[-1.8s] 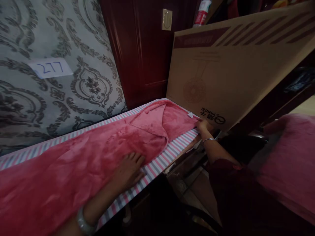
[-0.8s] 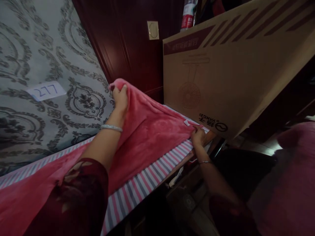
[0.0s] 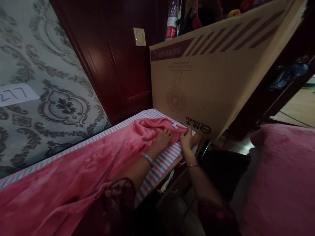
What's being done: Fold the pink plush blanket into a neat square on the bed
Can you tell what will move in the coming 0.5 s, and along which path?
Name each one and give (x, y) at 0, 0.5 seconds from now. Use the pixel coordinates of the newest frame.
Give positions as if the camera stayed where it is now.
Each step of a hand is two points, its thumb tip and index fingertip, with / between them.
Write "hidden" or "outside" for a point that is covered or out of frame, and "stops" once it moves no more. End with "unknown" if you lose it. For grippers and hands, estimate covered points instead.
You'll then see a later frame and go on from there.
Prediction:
pink plush blanket: (84, 174) (95, 164)
left hand: (170, 140)/(172, 138) (178, 133)/(181, 131)

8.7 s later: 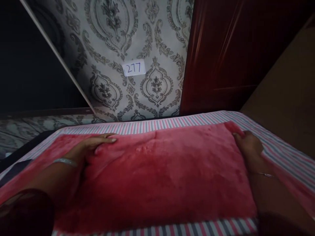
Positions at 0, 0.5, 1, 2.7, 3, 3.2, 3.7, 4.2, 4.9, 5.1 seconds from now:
pink plush blanket: (143, 177) (142, 175) (147, 164) (148, 154) (160, 154) (164, 157) (170, 156) (173, 151) (181, 153) (175, 152)
left hand: (118, 140)/(118, 140) (118, 136)/(119, 134) (132, 130)/(128, 135) unknown
right hand: (232, 132)/(237, 132) (234, 131)/(239, 132) (228, 122)/(230, 126) (264, 148)/(267, 154) (265, 152)/(268, 155) (264, 152)/(267, 155) (269, 151)/(270, 154) stops

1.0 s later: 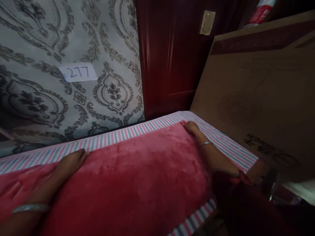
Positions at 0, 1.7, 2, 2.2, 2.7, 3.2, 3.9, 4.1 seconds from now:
pink plush blanket: (113, 190) (115, 176) (128, 171) (134, 173) (139, 169) (143, 163) (151, 162) (144, 164)
right hand: (184, 123)/(186, 126) (208, 140)/(210, 143) (209, 143)/(211, 144) (209, 143)/(211, 144) (211, 142)/(212, 143) stops

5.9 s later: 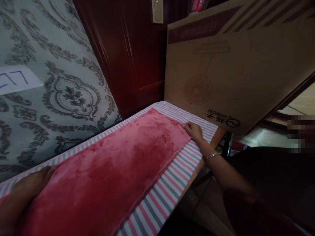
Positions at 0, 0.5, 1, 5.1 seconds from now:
pink plush blanket: (84, 190) (119, 168) (144, 155) (92, 197)
right hand: (183, 125)/(185, 127) (184, 125)/(183, 125) (187, 123)/(185, 122) (172, 119)/(177, 121)

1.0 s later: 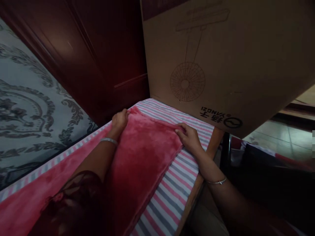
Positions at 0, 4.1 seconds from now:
pink plush blanket: (121, 180) outside
left hand: (128, 110)/(126, 111) (32, 214)/(40, 195)
right hand: (176, 130)/(173, 128) (158, 124)/(165, 125)

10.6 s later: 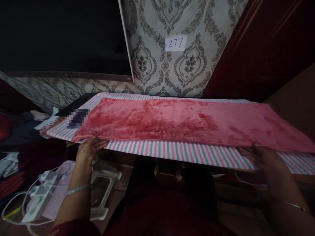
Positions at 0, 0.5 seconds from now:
pink plush blanket: (185, 123) (176, 122)
left hand: (99, 136)/(95, 139) (119, 115)/(121, 114)

